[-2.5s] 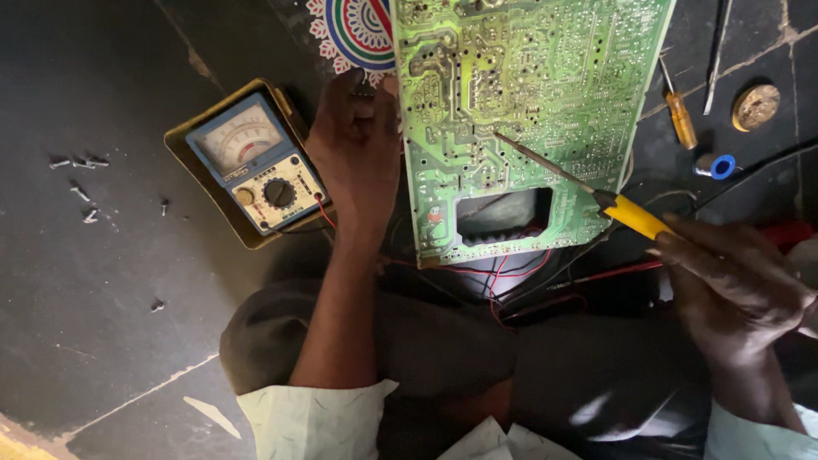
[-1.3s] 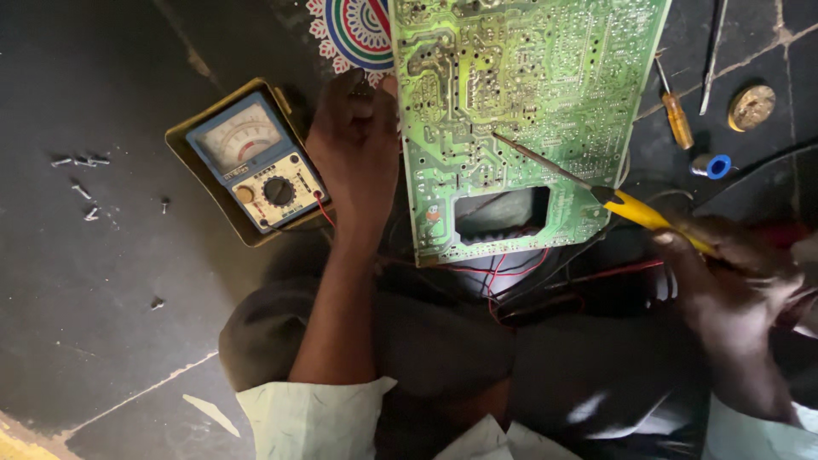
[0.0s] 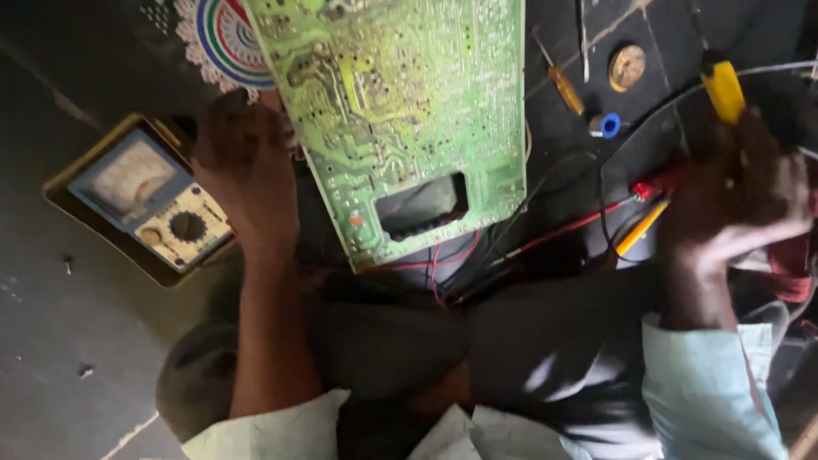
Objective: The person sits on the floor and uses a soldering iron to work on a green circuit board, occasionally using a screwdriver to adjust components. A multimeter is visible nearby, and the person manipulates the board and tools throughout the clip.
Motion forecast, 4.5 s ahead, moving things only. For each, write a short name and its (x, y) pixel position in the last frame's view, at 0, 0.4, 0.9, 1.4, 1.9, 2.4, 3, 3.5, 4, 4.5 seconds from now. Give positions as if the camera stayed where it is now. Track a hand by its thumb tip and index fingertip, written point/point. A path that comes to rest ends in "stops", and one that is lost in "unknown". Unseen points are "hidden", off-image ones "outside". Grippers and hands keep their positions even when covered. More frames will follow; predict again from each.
yellow-handled soldering iron: (723, 92) (596, 163) (537, 182) (533, 188) (532, 188) (535, 185) (539, 181) stops
right hand: (729, 119)/(741, 116) (628, 189)/(636, 187) (569, 207)/(577, 194) (562, 212)/(559, 206) (563, 212)/(562, 203) (563, 205)/(571, 195) (569, 200)/(572, 182) (576, 193)/(573, 180) (577, 200)/(578, 189) (570, 202)/(574, 190)

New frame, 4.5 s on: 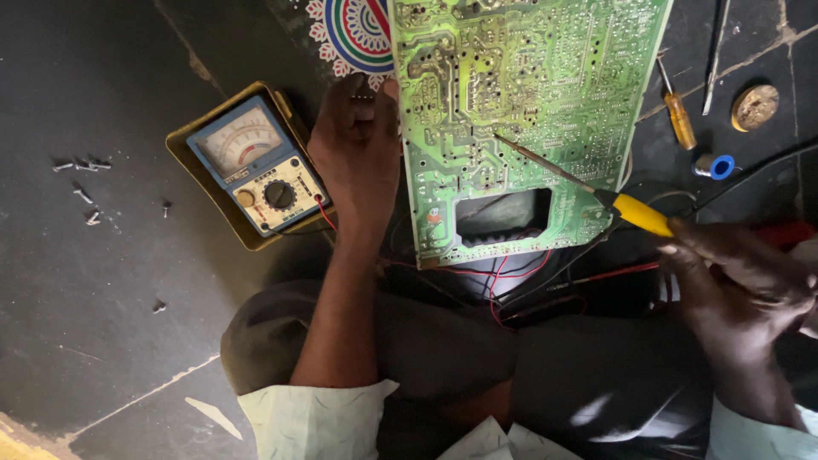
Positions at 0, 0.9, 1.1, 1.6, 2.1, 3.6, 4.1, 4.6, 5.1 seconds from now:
right hand: (666, 242)/(676, 231) (664, 244)/(672, 235) (667, 239)/(675, 227) (672, 239)/(679, 221) (673, 235)/(684, 228) (667, 237)/(677, 229) (670, 237)/(680, 223) (686, 231)/(688, 215) (677, 228)/(682, 212)

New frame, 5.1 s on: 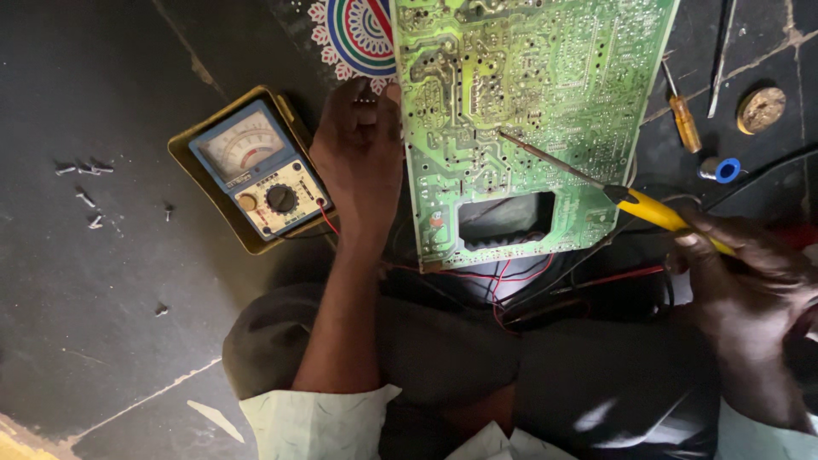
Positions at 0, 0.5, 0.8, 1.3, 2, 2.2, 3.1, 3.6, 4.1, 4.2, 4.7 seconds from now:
yellow-handled soldering iron: (647, 208) (645, 210) (645, 208) (644, 201) (639, 201) (650, 202) (664, 212) (641, 212) stops
right hand: (683, 232)/(687, 216) (681, 230)/(686, 218) (682, 227)/(684, 212) (680, 217)/(673, 206) (680, 214)/(670, 209) (699, 214)/(693, 216) (700, 243)/(716, 232) (674, 239)/(685, 227) (664, 244)/(675, 238) (667, 243)/(675, 239) (672, 237)/(684, 227)

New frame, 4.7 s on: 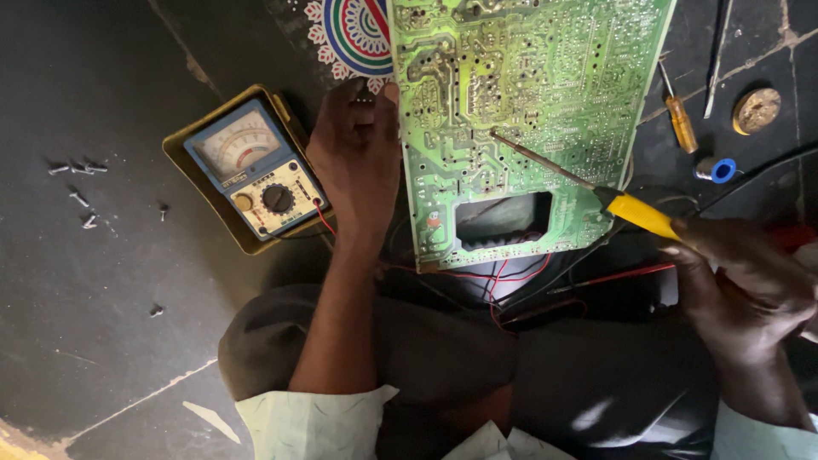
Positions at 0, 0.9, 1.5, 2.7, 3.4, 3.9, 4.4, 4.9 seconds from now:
yellow-handled soldering iron: (635, 212) (639, 209) (643, 203) (638, 203) (648, 205) (656, 206) (650, 203) (650, 202)
right hand: (668, 237)/(680, 227) (671, 234)/(676, 209) (687, 219)/(678, 213) (683, 212)/(671, 216) (758, 254)/(755, 252) (692, 233)/(702, 224) (685, 233)/(695, 214) (688, 232)/(695, 215)

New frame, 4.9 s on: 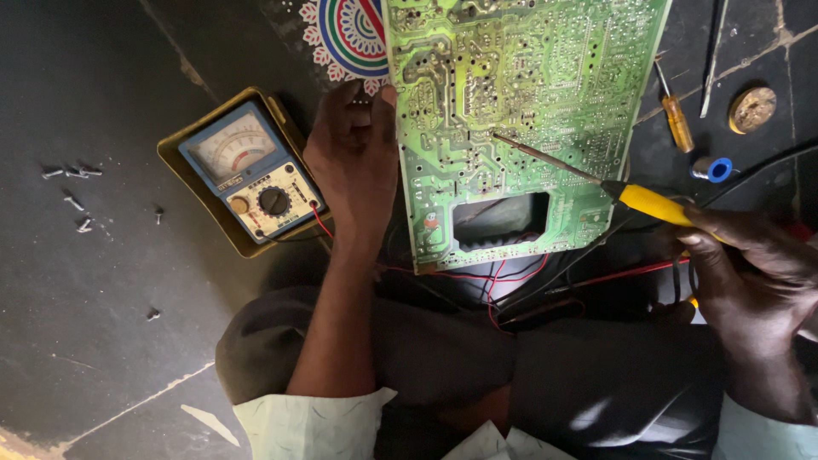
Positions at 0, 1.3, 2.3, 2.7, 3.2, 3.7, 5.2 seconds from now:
yellow-handled soldering iron: (647, 202) (647, 200) (651, 199) (647, 198) (689, 158) (768, 159) (804, 215)
left hand: (388, 98)/(366, 83) (388, 98)/(365, 83) (387, 98)/(365, 82) (387, 96)/(367, 82) (340, 89)/(340, 85) outside unknown
right hand: (685, 232)/(692, 215) (686, 227)/(683, 212) (700, 224)/(696, 211) (692, 227)/(691, 214) (733, 204)/(719, 186) (756, 183)/(755, 160) (770, 292)/(768, 269)

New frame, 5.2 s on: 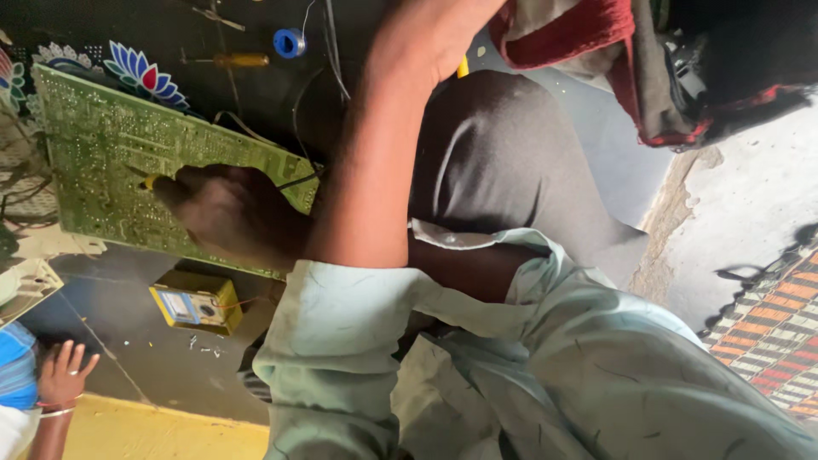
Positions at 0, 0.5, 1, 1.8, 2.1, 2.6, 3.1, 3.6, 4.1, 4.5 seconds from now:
yellow-handled soldering iron: (153, 184) (122, 181) (137, 203) (164, 158) (203, 154) (242, 145) (249, 151) (243, 158) (245, 158) (250, 156)
yellow toothbrush: (463, 66) hidden hidden (99, 278) (103, 252) (129, 250) (146, 243) (148, 243) (173, 225) (181, 221)
right hand: (171, 252)/(163, 241) (219, 241)/(212, 233) (222, 228)/(221, 221) (182, 153)/(186, 150) (207, 145)/(216, 150) (244, 141)/(236, 138) (254, 146)/(241, 143) (248, 153)/(232, 150) (251, 155)/(235, 147) (258, 151)/(242, 144)

